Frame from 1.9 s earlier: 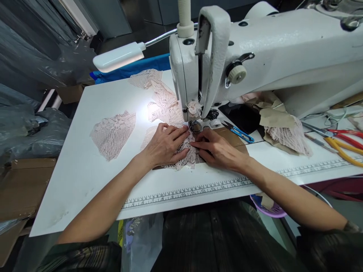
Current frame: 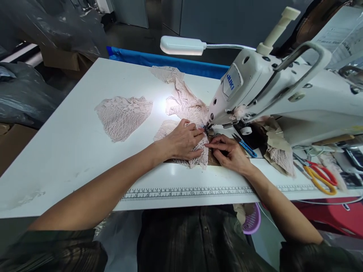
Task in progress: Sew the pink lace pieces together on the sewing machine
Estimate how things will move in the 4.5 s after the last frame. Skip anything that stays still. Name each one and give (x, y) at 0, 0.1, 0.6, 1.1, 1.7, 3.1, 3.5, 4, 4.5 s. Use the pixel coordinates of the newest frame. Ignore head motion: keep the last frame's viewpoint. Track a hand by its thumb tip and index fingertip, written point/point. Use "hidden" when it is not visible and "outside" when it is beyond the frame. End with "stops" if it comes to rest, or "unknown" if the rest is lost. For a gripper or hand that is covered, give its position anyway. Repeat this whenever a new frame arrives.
pink lace piece: (184, 144) (185, 144) (187, 144) (187, 140) (189, 140) (188, 133) (191, 133) (191, 133) (187, 133)
left hand: (203, 150)/(204, 139) (204, 150)/(205, 139) (205, 150)/(205, 137) (203, 145)/(206, 131) (205, 144)/(203, 135) (208, 147)/(206, 149) (207, 151)/(209, 151) (208, 155)/(209, 154) (208, 154)/(207, 155)
right hand: (216, 151)/(203, 149) (216, 151)/(204, 148) (215, 151)/(205, 148) (214, 148)/(204, 142) (219, 143)/(210, 136) (216, 158)/(205, 152) (218, 164)/(205, 155) (221, 159)/(208, 157) (217, 150)/(206, 145)

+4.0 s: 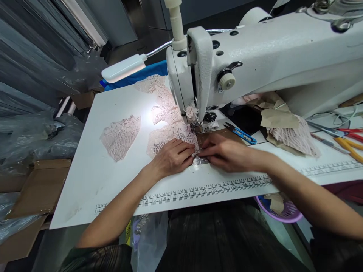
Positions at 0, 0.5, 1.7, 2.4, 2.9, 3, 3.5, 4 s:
left hand: (194, 156)/(195, 154) (194, 155)/(195, 155) (187, 140)/(188, 140) (189, 145)/(190, 147) (192, 147)/(193, 148) stops
right hand: (209, 157)/(196, 157) (206, 148)/(194, 144) (207, 146)/(194, 140) (207, 150)/(194, 148) (207, 151)/(194, 149) (207, 150)/(194, 147) (207, 145)/(192, 142) (207, 145)/(193, 142)

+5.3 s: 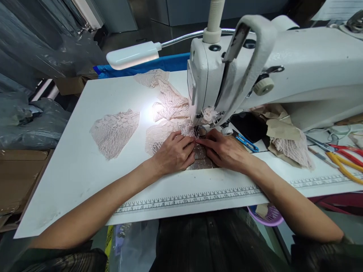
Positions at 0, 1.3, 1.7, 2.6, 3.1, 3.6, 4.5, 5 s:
pink lace piece: (169, 134) (168, 132) (168, 127) (174, 120) stops
pink lace piece: (114, 132) (114, 132) (114, 132) (117, 130) (168, 165) (180, 177) (205, 169) (203, 172)
pink lace piece: hidden hidden hidden hidden (127, 163) (129, 152) (121, 146) (121, 146)
left hand: (194, 153)/(196, 146) (195, 152)/(195, 136) (187, 137)/(188, 129) (121, 139)/(120, 144) (183, 171)/(182, 169) (151, 145)/(152, 144) (202, 173)/(207, 173) (198, 171)/(195, 160)
right hand: (207, 148)/(196, 140) (210, 133)/(216, 134) (213, 140)/(209, 136) (210, 147)/(205, 138) (211, 146)/(206, 136) (200, 181)/(194, 184) (203, 180)/(205, 174) (205, 163)/(218, 172)

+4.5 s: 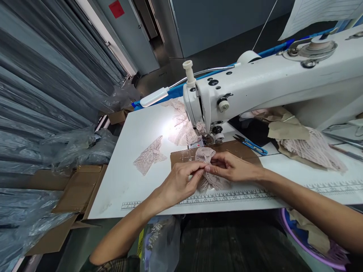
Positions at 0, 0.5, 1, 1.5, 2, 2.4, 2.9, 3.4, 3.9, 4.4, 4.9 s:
pink lace piece: (209, 169) (207, 171) (194, 197) (192, 164) (189, 163) (187, 164) (181, 165) (185, 163) stops
left hand: (204, 171)/(209, 171) (201, 170)/(198, 161) (183, 168)/(185, 162) (182, 145)/(181, 146) (190, 134)/(193, 132) (204, 168)/(203, 149) (202, 166)/(204, 161) (201, 164)/(202, 165) (202, 165)/(206, 163) stops
right hand: (205, 176)/(210, 174) (206, 163)/(221, 172) (209, 176)/(215, 184) (207, 150)/(213, 153) (207, 149)/(216, 153) (212, 154)/(216, 154) (206, 166)/(202, 165) (212, 154)/(203, 147) (213, 155)/(203, 149) (215, 152)/(205, 146) (215, 159)/(203, 156)

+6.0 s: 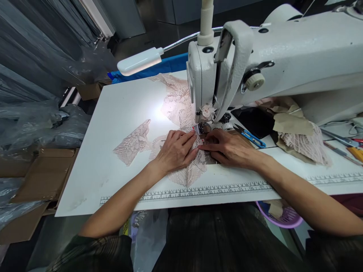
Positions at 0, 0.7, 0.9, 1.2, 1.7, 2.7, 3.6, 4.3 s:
pink lace piece: (181, 156) (181, 150) (181, 150) (180, 150) (180, 150) (181, 149) (182, 145) (178, 143)
left hand: (198, 150)/(198, 139) (197, 148)/(200, 137) (197, 147)/(200, 136) (198, 147)/(200, 137) (196, 149)/(200, 137) (198, 146)/(201, 135) (197, 140)/(196, 129) (198, 149)/(199, 150)
right hand: (210, 152)/(198, 148) (209, 152)/(200, 150) (209, 151)/(199, 148) (210, 151)/(199, 148) (210, 151)/(199, 147) (210, 149)/(199, 146) (214, 140)/(206, 133) (219, 137)/(209, 135)

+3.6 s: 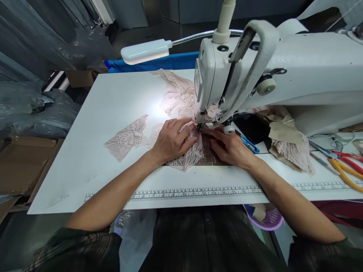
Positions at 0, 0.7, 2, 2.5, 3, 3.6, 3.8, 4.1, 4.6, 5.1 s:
pink lace piece: (179, 144) (176, 142) (176, 142) (175, 140) (174, 137) stops
left hand: (195, 141)/(195, 130) (196, 150)/(196, 151) (199, 163)/(198, 158) (199, 163)/(200, 157) (200, 157)/(200, 150) (200, 148)/(198, 148) (199, 144)/(198, 144) (201, 146)/(202, 146) (199, 148)/(199, 149) (199, 154)/(200, 150)
right hand: (212, 142)/(205, 135) (217, 140)/(208, 137) (209, 150)/(198, 143) (208, 150)/(198, 142) (211, 142)/(203, 136) (217, 140)/(207, 138) (218, 140)/(206, 135) (216, 140)/(206, 135) (210, 146)/(198, 139) (209, 147)/(198, 140)

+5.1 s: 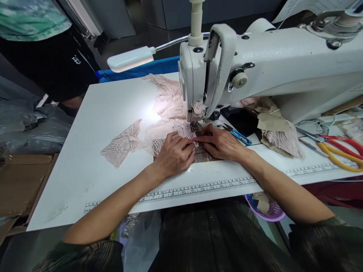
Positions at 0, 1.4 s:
right hand: (203, 144)/(192, 139) (205, 151)/(193, 149)

